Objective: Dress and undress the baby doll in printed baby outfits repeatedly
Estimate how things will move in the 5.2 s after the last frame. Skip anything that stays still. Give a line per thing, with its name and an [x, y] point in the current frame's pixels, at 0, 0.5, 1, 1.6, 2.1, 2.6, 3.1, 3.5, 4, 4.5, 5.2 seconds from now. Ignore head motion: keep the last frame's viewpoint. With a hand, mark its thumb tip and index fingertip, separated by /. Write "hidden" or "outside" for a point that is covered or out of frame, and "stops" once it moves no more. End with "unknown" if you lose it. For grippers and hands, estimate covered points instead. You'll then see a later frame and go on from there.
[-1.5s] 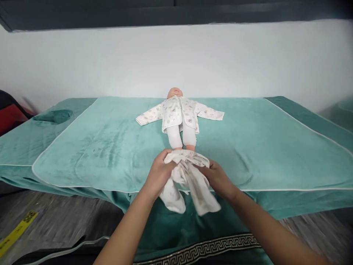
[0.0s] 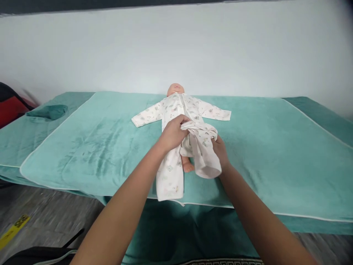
white printed baby pants: [188, 151] [180, 153] [178, 148] [179, 152] [182, 156] [181, 176] [180, 172] [177, 165] [175, 157] [178, 160] [178, 160]
white printed baby jacket: [181, 110] [181, 110] [181, 110] [181, 110] [181, 110] [181, 110] [181, 110] [181, 110] [181, 110] [180, 113] [181, 120]
left hand: [188, 135]/[194, 128] [185, 134]/[181, 131] [182, 128]/[180, 127] [185, 130]/[184, 131] [174, 131]/[174, 131] [163, 171]/[160, 170] [163, 163]/[163, 163] [154, 144]/[156, 144] [158, 131]/[159, 130] [171, 137]/[168, 127] [137, 128]/[137, 127]
right hand: [204, 136]/[202, 133] [198, 134]/[194, 124] [188, 124]/[188, 124] [183, 126]/[177, 127] [177, 137]/[173, 136] [177, 153]/[177, 152] [178, 149]/[176, 150] [172, 149]/[175, 147] [176, 140]/[180, 139] [183, 124]/[184, 124] [220, 127]/[223, 124]

